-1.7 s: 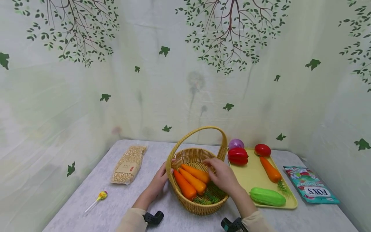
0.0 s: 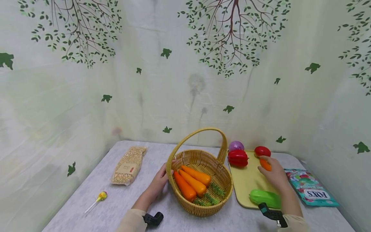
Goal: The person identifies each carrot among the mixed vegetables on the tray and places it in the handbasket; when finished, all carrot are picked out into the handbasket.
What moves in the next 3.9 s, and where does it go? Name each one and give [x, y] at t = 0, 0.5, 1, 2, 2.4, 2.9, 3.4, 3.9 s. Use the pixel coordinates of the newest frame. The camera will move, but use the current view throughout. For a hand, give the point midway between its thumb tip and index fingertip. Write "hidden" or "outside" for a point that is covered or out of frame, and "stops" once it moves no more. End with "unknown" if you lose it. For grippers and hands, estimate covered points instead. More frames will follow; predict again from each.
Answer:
orange carrot with green leaves: [269, 169] [269, 169] [270, 171] [267, 172] [268, 171] [267, 168] [266, 164] [265, 160]
right hand: [253, 163] [259, 166] [262, 172] [261, 175] [262, 173] [264, 169] unknown

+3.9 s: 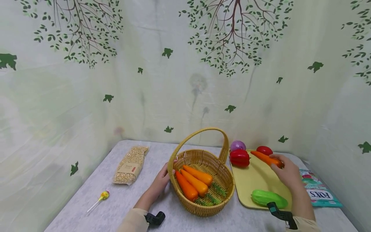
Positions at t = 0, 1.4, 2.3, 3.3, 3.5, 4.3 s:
orange carrot with green leaves: [267, 160] [245, 164] [225, 168] [214, 169] [212, 170] [203, 168]
right hand: [265, 161] [247, 163] [224, 168] [211, 170] [209, 170] [203, 169]

